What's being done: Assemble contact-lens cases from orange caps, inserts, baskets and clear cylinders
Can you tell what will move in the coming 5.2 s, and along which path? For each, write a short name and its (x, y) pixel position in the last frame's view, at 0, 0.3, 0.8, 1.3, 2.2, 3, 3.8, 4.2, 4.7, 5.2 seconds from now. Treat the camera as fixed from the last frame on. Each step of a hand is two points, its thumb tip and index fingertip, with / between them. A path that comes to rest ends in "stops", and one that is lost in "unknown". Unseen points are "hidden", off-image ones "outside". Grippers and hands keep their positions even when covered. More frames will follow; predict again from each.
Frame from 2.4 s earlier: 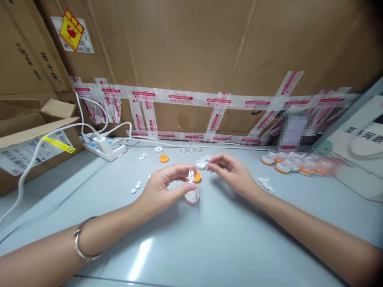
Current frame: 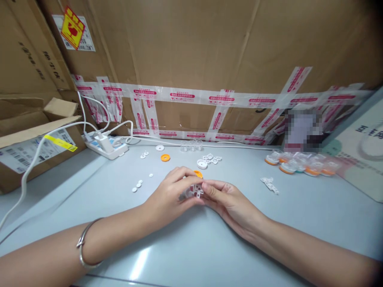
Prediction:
white basket holder stem: (198, 192) (198, 191) (200, 192) (200, 191) (202, 193) (196, 179) (195, 178) (200, 185) stops
white lens basket: (200, 191) (199, 190) (202, 190) (202, 189) (203, 193) (196, 179) (195, 178) (199, 185) stops
white lens basket: hidden hidden hidden hidden hidden (212, 161) (215, 163) (202, 179) (200, 182) (200, 183)
left hand: (204, 200)/(207, 184) (204, 200)/(205, 184) (207, 203)/(206, 183) (206, 201)/(204, 183) (208, 206)/(205, 184) (196, 190)/(201, 173) (195, 187)/(201, 171) (198, 193)/(207, 176) (197, 190)/(205, 177) (196, 190)/(205, 178)
right hand: (202, 185)/(198, 185) (202, 188)/(198, 184) (205, 186)/(201, 181) (205, 184)/(203, 181) (203, 187)/(200, 185) (214, 159)/(217, 160) (213, 162)/(214, 163) (200, 177)/(200, 176) (203, 180)/(196, 177) (201, 181)/(194, 179)

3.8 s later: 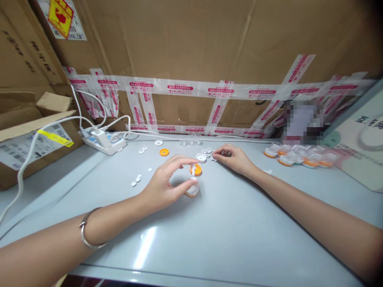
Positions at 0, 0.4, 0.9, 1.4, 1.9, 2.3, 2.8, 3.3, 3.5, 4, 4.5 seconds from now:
white basket holder stem: (194, 171) (199, 177) (197, 176) (197, 177) (195, 178) (203, 171) (196, 176) (197, 176) (196, 174) (197, 176) (196, 180)
white lens basket: (194, 170) (198, 177) (196, 175) (195, 176) (198, 172) (201, 169) (193, 174) (195, 175) (195, 174) (196, 175) hidden
white lens basket: (214, 156) (201, 172) (199, 174) (198, 176) (197, 176) (205, 168) (198, 173) (199, 173) (198, 173) (199, 174) hidden
left hand: (193, 179)/(199, 163) (197, 185)/(205, 168) (196, 182)/(204, 169) (195, 182)/(203, 170) (195, 181)/(204, 171) (195, 190)/(199, 163) (193, 183)/(204, 168) (194, 183)/(204, 167) (194, 183)/(204, 168) (194, 182)/(203, 167) (195, 182)/(203, 171)
right hand: (212, 155)/(213, 156) (198, 170)/(199, 169) (202, 172)/(195, 170) (200, 173)/(193, 171) (197, 178)/(189, 170) (202, 168)/(196, 164) (201, 171)/(191, 166) (203, 170)/(194, 165) (202, 171)/(195, 166) (201, 171)/(195, 166) (198, 175)/(193, 176)

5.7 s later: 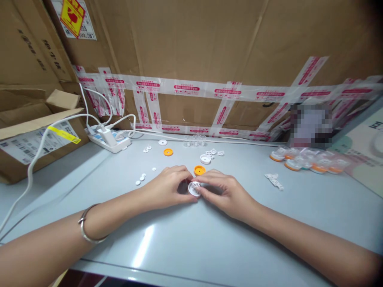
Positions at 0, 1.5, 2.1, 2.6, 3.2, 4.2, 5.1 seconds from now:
white basket holder stem: (196, 187) (194, 159) (199, 159) (199, 162) (197, 170) (197, 171) (189, 156)
orange cap with white insert: (194, 189) (190, 166) (194, 168) (195, 170) (191, 177) (193, 178) (190, 166)
clear plastic cylinder: hidden (204, 141) (202, 156) (202, 159) (200, 168) (199, 168) (189, 151)
left hand: (198, 199)/(193, 189) (195, 170)/(194, 161) (196, 173)/(199, 159) (199, 176)/(203, 163) (200, 186)/(195, 171) (200, 182)/(198, 171) (191, 167)/(194, 157)
right hand: (199, 189)/(188, 183) (208, 140)/(204, 131) (206, 161)/(199, 146) (205, 167)/(198, 151) (198, 174)/(196, 165) (200, 168)/(203, 166) (201, 169)/(203, 156)

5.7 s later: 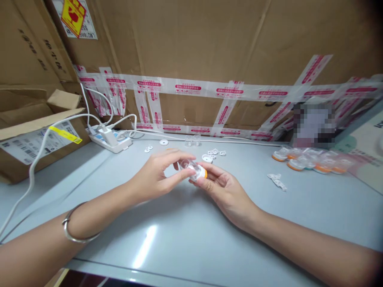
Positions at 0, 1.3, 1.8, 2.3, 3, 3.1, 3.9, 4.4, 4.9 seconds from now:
white basket holder stem: (193, 169) (192, 172) (193, 173) (197, 184) (266, 151) (268, 158) hidden hidden hidden
orange cap with white insert: (200, 174) (198, 179) (200, 179) (200, 182) (264, 155) (267, 162) (291, 168) stops
clear plastic cylinder: (189, 167) (188, 170) (190, 172) (196, 185) (268, 149) (271, 156) (302, 164) stops
white round disc: (147, 150) (147, 150) (147, 150) (147, 150) (147, 150) (146, 149) (145, 145) (205, 192) (197, 196)
left hand: (193, 173)/(196, 158) (191, 176)/(203, 163) (191, 180)/(204, 167) (197, 192)/(208, 163) (184, 167)/(192, 154) (174, 150)/(180, 141) (158, 145)/(159, 147) (202, 191)/(211, 193) (165, 146)/(167, 148)
right hand: (198, 178)/(193, 165) (202, 172)/(191, 173) (202, 170)/(192, 180) (201, 171)/(187, 178) (259, 141)/(265, 145) (262, 153)/(268, 158) (281, 159)/(292, 160) (241, 149)/(255, 156) (223, 160)/(243, 171)

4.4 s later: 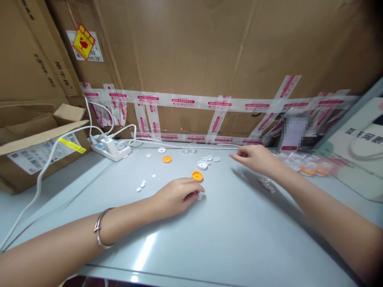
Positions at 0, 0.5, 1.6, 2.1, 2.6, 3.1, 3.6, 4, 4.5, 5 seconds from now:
white round disc: (199, 195) (192, 200) stops
small white round insert: (148, 155) (148, 155) (148, 155) (147, 155) (153, 164) hidden hidden hidden hidden hidden
orange cap: (167, 159) (167, 159) (167, 159) (167, 159) (167, 159) (167, 159) (167, 159) (167, 159) (166, 160) (192, 192)
left hand: (197, 194)/(204, 196) (163, 154)/(165, 155) (142, 155)/(144, 154) (146, 153)/(148, 155) (149, 164)/(151, 166) (128, 181)/(128, 180) (125, 176)/(126, 180) (125, 176)/(126, 180) (124, 176)/(125, 180) (128, 176)/(129, 179)
right hand: (230, 155)/(243, 161) (214, 166)/(231, 174) (198, 178)/(197, 190) (203, 173)/(203, 181) (202, 176)/(200, 173) (202, 176)/(199, 176) (199, 180)/(198, 181) (201, 179)/(200, 179) (165, 162)/(165, 155) (195, 200)/(190, 188)

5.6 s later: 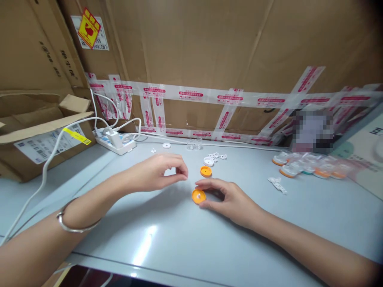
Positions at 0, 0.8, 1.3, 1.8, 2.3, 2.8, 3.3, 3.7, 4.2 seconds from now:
small white round insert: (186, 178) (194, 187) (198, 193) stops
tiny white disc: (159, 170) (159, 170) (159, 170) (159, 170) (159, 170) (159, 170) (159, 170) (162, 170) (176, 177)
left hand: (186, 178)/(186, 182) (198, 195)/(199, 196) (190, 197)/(204, 196) (188, 198)/(206, 195) (185, 200)/(203, 197) (186, 200)/(203, 196) (187, 198)/(202, 196) (164, 170)/(161, 169) (174, 179)/(177, 181)
right hand: (202, 205)/(196, 187) (200, 205)/(196, 183) (203, 199)/(200, 190) (203, 198)/(197, 192) (204, 200)/(195, 196) (203, 200)/(194, 196) (203, 198)/(194, 198) (203, 199)/(200, 194) (202, 198)/(198, 188)

